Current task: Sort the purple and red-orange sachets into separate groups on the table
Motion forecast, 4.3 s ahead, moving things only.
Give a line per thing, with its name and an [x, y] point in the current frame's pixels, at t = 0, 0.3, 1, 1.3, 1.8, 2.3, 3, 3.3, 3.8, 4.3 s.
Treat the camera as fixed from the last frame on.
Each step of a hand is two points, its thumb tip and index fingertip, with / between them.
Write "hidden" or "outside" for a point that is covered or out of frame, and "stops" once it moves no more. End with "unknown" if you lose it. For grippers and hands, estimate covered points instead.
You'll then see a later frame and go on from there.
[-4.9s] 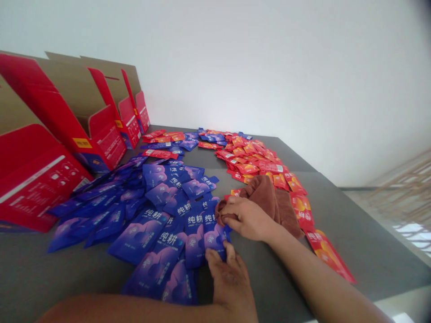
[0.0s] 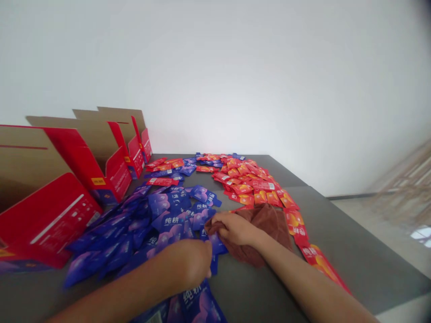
right hand: [222, 232]/[214, 230] [223, 227]/[222, 226] [218, 224]/[212, 224] [222, 244]/[216, 246] [220, 242]/[215, 245] [221, 239]/[216, 241] [226, 224]/[222, 226] [220, 237]/[217, 240] stops

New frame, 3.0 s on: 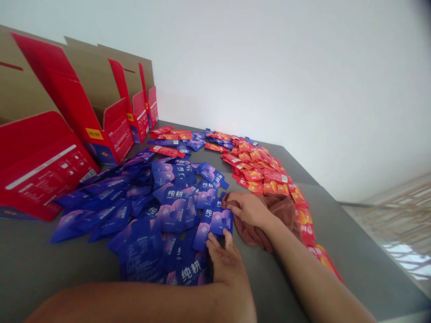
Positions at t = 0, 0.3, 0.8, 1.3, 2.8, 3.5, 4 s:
purple sachet: [222, 218] [219, 222] [219, 222] [218, 223] [217, 224] [218, 221] [210, 223]
left hand: [225, 257]/[230, 240] [225, 257]/[229, 241] [225, 257]/[229, 239] [224, 257]/[228, 240] [223, 259]/[228, 243] [224, 260]/[229, 245] [213, 260]/[219, 245]
right hand: [230, 208]/[226, 209] [224, 220]/[220, 222] [224, 220]/[220, 221] [222, 222]/[218, 222] [224, 218]/[220, 218] [228, 210]/[224, 208] [221, 216]/[214, 204]

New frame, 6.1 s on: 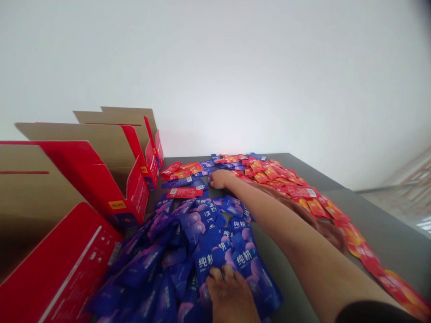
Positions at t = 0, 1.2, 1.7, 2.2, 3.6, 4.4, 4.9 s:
brown cloth: [306, 218] [364, 261] [356, 254] [353, 254] [348, 253] [352, 255] [351, 256]
purple sachet: [246, 262] [261, 286] stops
purple sachet: hidden [277, 270] [284, 286] [280, 276] [266, 279] stops
right hand: [212, 184]/[214, 181] [298, 308]/[297, 295] [292, 270]/[279, 262] [282, 272]/[277, 272] [277, 274]/[273, 277] [283, 282]/[278, 286] [286, 280]/[280, 285]

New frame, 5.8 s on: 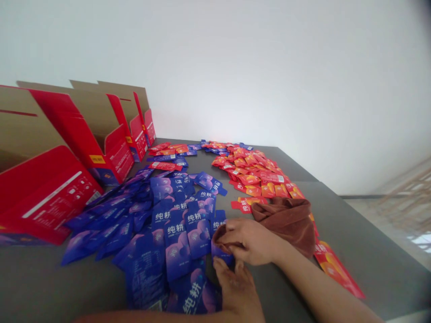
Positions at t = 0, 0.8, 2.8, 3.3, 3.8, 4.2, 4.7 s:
brown cloth: [283, 224] [282, 222] [274, 196] [270, 197] [264, 200] [269, 215] [269, 219]
purple sachet: [222, 240] [221, 240] hidden hidden [198, 222] stops
purple sachet: hidden hidden hidden hidden [229, 165] [226, 243] [227, 264]
right hand: [228, 244]/[219, 246] [231, 235]/[223, 233] [220, 157]/[222, 154] [221, 151]/[225, 148] [243, 170]/[246, 172] [238, 270]/[239, 263] [231, 254]/[217, 251]

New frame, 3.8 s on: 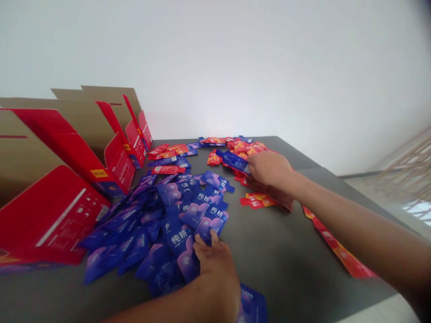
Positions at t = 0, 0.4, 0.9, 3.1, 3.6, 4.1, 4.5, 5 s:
brown cloth: [273, 193] [281, 209] [282, 212] [284, 215] stops
purple sachet: [234, 161] [242, 239] [245, 260] hidden [235, 241] [235, 243] stops
left hand: [212, 255]/[219, 241] [214, 264]/[218, 239] [215, 265]/[221, 239] unknown
right hand: [249, 165]/[252, 166] [257, 265]/[256, 258] [247, 250]/[234, 248] [243, 244]/[236, 244] [242, 226]/[239, 230] [238, 234]/[235, 236] [239, 238]/[235, 241] [239, 237]/[234, 240]

